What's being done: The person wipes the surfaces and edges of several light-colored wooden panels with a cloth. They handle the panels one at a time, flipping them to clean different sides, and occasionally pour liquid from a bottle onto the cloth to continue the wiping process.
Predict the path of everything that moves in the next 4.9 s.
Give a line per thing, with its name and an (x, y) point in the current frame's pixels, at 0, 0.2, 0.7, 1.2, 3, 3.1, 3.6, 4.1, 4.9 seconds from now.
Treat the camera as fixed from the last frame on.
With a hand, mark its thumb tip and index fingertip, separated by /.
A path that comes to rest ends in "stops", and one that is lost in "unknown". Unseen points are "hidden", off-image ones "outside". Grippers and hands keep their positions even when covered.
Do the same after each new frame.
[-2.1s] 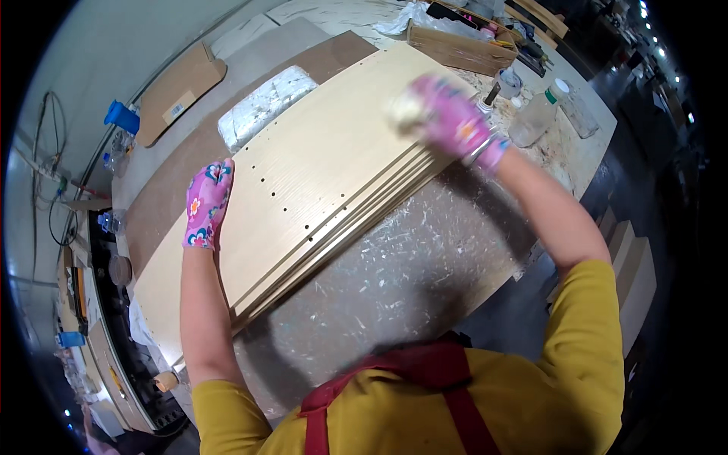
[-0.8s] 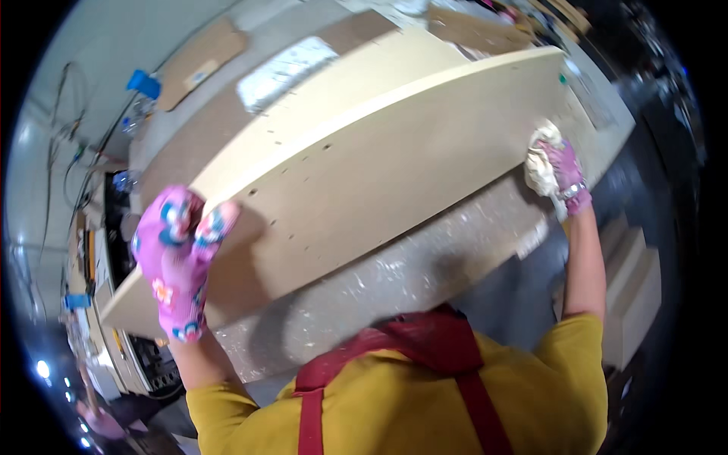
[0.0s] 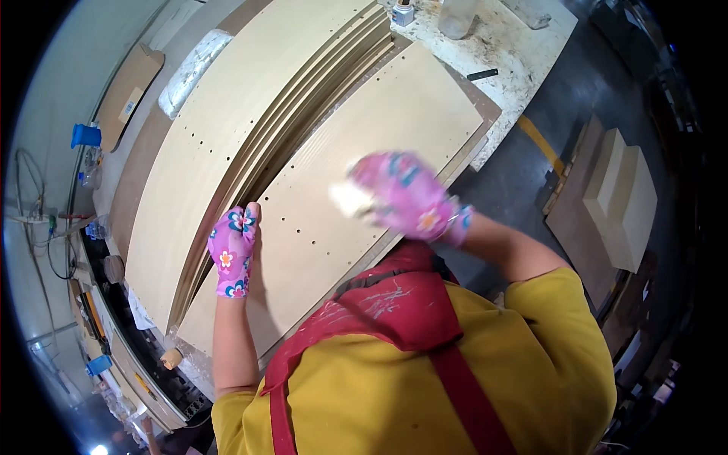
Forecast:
cream wiping cloth: (355, 199) (382, 180) (400, 162) (358, 163) (272, 261) (267, 291) (284, 329) (500, 144) (479, 177)
left hand: (254, 206)/(242, 229) (258, 207)/(250, 227) (298, 257)/(285, 226) (242, 292)/(226, 275) (234, 347)/(221, 334) (234, 347)/(222, 334) (235, 348)/(224, 335) (240, 339)/(234, 324) (444, 200)/(425, 199)
right hand: (366, 213)/(354, 179) (392, 197)/(385, 169) (405, 178)/(389, 160) (367, 171)/(347, 152) (292, 256)/(266, 258) (281, 283)/(257, 291) (310, 324)/(280, 334) (523, 135)/(505, 125) (517, 142)/(495, 135)

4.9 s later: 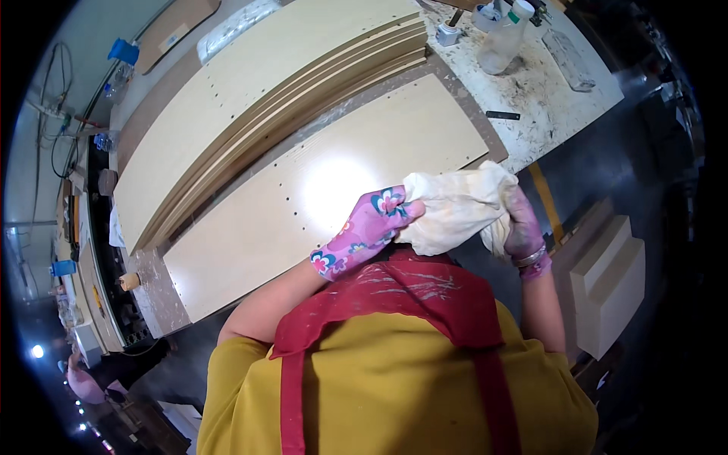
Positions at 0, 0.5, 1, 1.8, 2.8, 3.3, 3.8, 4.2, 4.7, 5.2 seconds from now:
cream wiping cloth: (457, 209) (505, 191) (481, 185) (438, 175) (552, 164) (480, 115) (447, 123) (466, 149) (453, 141) (468, 140)
left hand: (414, 219)/(395, 212) (479, 177)/(464, 184) (447, 182)/(455, 175) (454, 108)/(445, 99) (406, 115)/(415, 97) (391, 103)/(398, 94) (426, 122)/(436, 127) (433, 123)/(433, 101) (433, 121)/(436, 116) (448, 124)/(447, 90)
right hand: (509, 189)/(491, 176) (519, 175)/(498, 161) (489, 185)/(471, 173) (448, 187)/(438, 163) (565, 164)/(560, 156) (501, 119)/(496, 107) (452, 133)/(456, 122) (507, 147)/(506, 117) (475, 145)/(452, 130) (473, 141)/(459, 130)

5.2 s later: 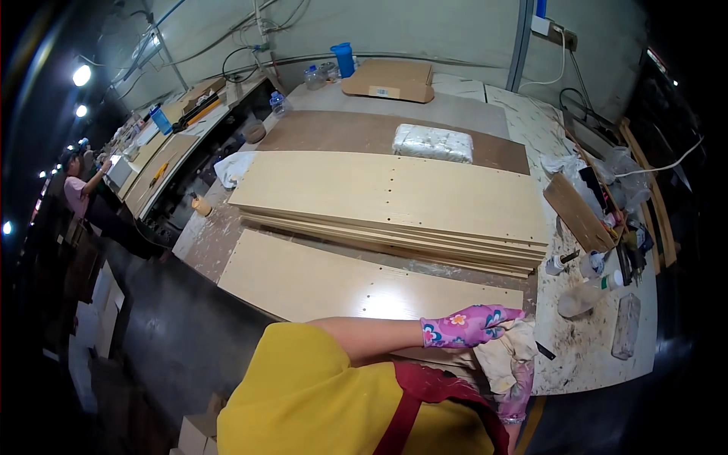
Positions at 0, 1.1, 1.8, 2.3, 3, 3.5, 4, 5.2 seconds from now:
cream wiping cloth: (506, 353) (526, 361) (510, 363) (607, 268) (613, 315) (546, 355) (535, 350) (560, 347)
clear plastic bottle with white cap and green band: (586, 296) (586, 296) (586, 296) (587, 294) (560, 314) (517, 308) (524, 311) (547, 318)
left hand: (503, 336)/(521, 313) (512, 355)/(523, 345) (495, 344)/(503, 329) (479, 339)/(487, 341) (540, 334)/(573, 285) (514, 305)/(550, 313) (520, 305)/(556, 319) (528, 316)/(563, 298)
right hand: (509, 354)/(507, 341) (548, 369)/(564, 347) (523, 365)/(516, 352) (607, 285)/(618, 268) (598, 336)/(615, 320) (561, 370)/(553, 348) (551, 361)/(546, 341) (568, 358)/(567, 338)

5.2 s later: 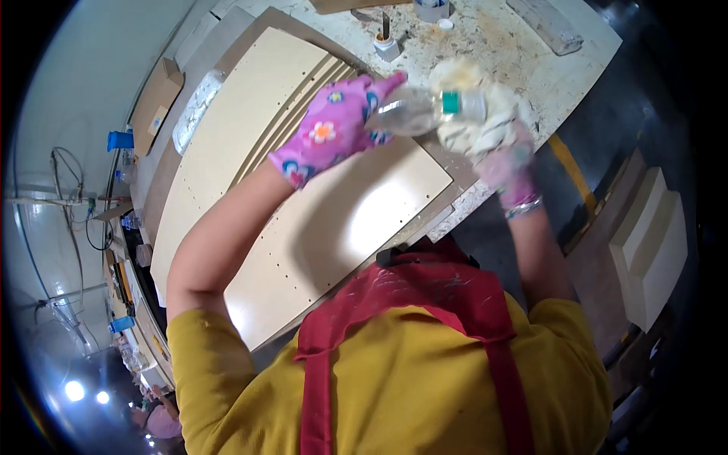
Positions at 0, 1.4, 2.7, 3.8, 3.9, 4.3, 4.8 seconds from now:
cream wiping cloth: (480, 111) (398, 195) (331, 183) (400, 256) (410, 216) (311, 274) (278, 328)
clear plastic bottle with white cap and green band: (412, 111) (428, 65) stops
left hand: (385, 136)/(400, 78) (298, 224)/(291, 200) (298, 230)/(291, 207) (297, 227)/(292, 204) (295, 224)/(290, 201) (293, 217)/(286, 194) (224, 305)/(215, 291)
right hand: (504, 112)/(477, 96) (402, 230)/(394, 214) (342, 179)/(332, 168) (425, 239)/(410, 230) (430, 220)/(419, 208) (332, 293)/(320, 275) (291, 333)/(281, 323)

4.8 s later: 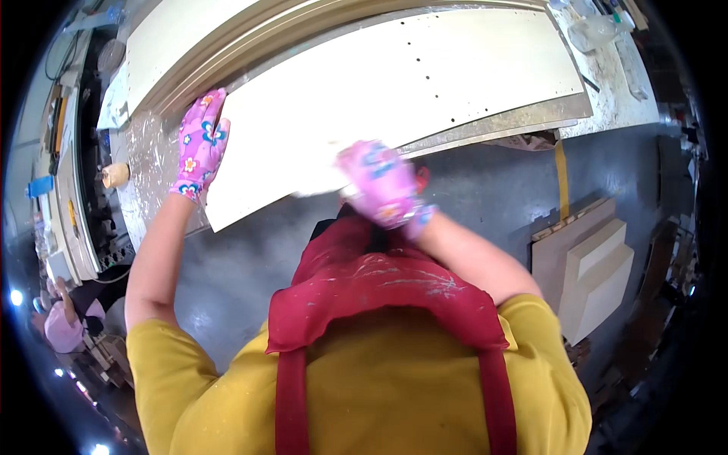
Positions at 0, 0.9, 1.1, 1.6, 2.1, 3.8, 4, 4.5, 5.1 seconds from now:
cream wiping cloth: (328, 171) (399, 135) (399, 128) (226, 221) (201, 235) (323, 44) (306, 56) (426, 15) (551, 16)
left hand: (223, 120)/(222, 93) (219, 123)/(218, 94) (221, 122)/(220, 94) (232, 113)/(233, 82) (234, 109)/(232, 83) (319, 169)/(324, 127) (331, 178)/(330, 129) (307, 172)/(297, 138) (296, 172)/(287, 138)
right hand: (348, 184)/(341, 162) (405, 158)/(402, 135) (431, 147)/(418, 113) (265, 228)/(243, 220) (217, 241)/(205, 234) (309, 51)/(319, 43) (328, 65)/(331, 44) (447, 22)/(448, 10) (557, 26)/(558, 24)

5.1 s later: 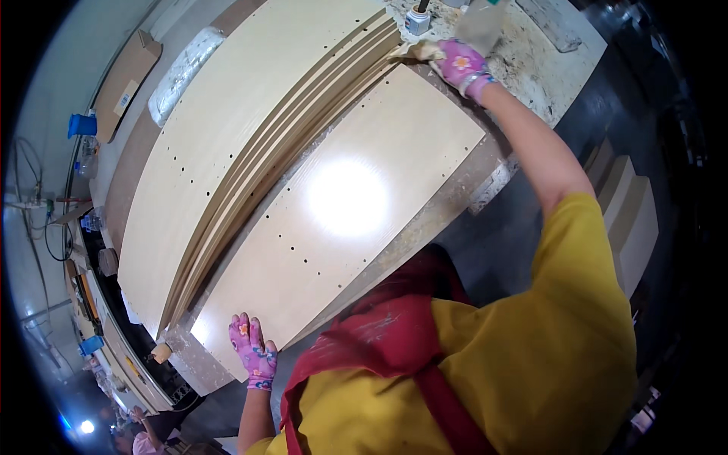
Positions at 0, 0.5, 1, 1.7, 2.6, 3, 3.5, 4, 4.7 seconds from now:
light wooden panel with drilled holes: (330, 218) (330, 222) (334, 225) (341, 243) (280, 267) (308, 267) (309, 251) (333, 228) (336, 186)
cream wiping cloth: (421, 52) (486, 80) (462, 85) (473, 78) (375, 144) (161, 383) (244, 227) (267, 210) (486, 123)
left hand: (270, 339)/(254, 318) (215, 344)/(201, 340) (194, 337)/(188, 334) (171, 363)/(182, 351) (161, 381)/(167, 357) (179, 372)/(174, 355) (168, 386)/(162, 363) (243, 330)/(197, 282) (340, 245)/(316, 206)
right hand: (433, 60)/(434, 54) (484, 83)/(484, 71) (457, 82)/(466, 77) (467, 80)/(460, 70) (428, 179)/(397, 145) (183, 382)/(168, 378) (281, 250)/(269, 225) (304, 245)/(290, 214) (486, 118)/(482, 112)

